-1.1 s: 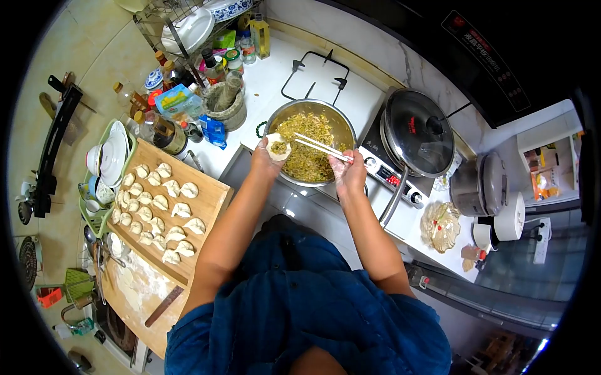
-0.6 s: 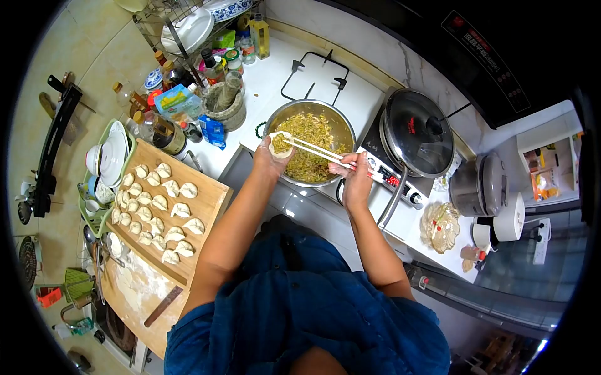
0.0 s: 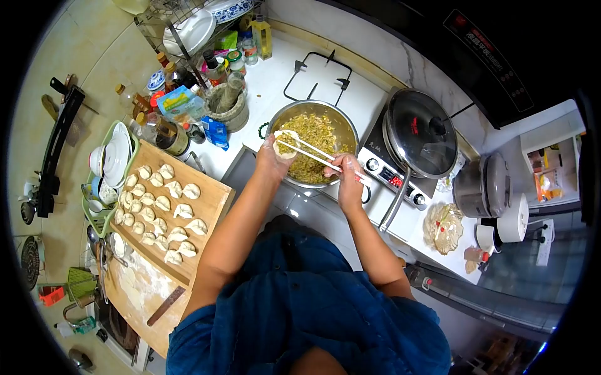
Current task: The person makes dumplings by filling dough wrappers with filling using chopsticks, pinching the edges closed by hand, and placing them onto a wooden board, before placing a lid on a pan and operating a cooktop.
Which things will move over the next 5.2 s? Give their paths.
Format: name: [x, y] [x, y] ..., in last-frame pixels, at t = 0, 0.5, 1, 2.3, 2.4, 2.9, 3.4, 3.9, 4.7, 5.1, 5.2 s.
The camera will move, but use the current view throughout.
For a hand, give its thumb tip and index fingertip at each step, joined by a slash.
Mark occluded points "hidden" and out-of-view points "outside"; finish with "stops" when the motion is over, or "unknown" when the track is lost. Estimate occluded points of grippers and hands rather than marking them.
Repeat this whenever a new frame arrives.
pair of white chopsticks: [325, 159] [332, 158] [337, 159] [339, 161] [339, 162] [342, 163] [335, 169] [328, 175] [324, 173] [323, 176] [319, 176]
right hand: [348, 157]/[334, 165] [357, 157]/[342, 165] [362, 161]/[347, 167] [365, 162]/[349, 171] [363, 162]/[348, 171] [363, 165]/[348, 173] [353, 173]/[342, 180] [344, 177]/[336, 183] [330, 178]/[331, 178] [343, 190]/[332, 185] [336, 192]/[328, 186]

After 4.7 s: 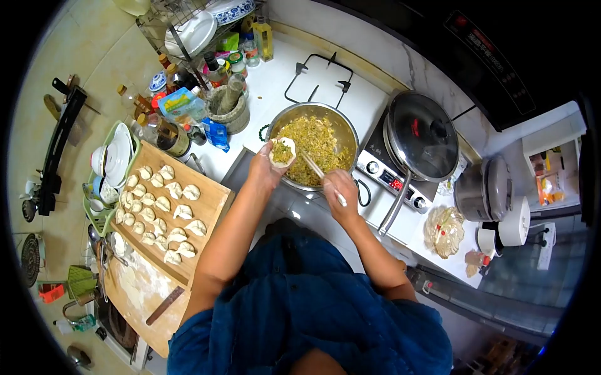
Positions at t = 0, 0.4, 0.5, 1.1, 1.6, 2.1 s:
pair of white chopsticks: [322, 176] [320, 179] [317, 179] [337, 167] [310, 180] [306, 188]
round dumpling wrapper with filling: [282, 152] [276, 146] [278, 145] [280, 147] [284, 155] [295, 156]
left hand: [268, 142]/[280, 138] [262, 140]/[274, 134] [264, 138]/[276, 132] [266, 139]/[277, 134] [271, 145]/[282, 141] [281, 147]/[293, 144]
right hand: [328, 181]/[329, 181] [340, 193]/[330, 188] [333, 195]/[326, 189] [351, 177]/[339, 177] [315, 187]/[313, 181] [307, 177]/[303, 169]

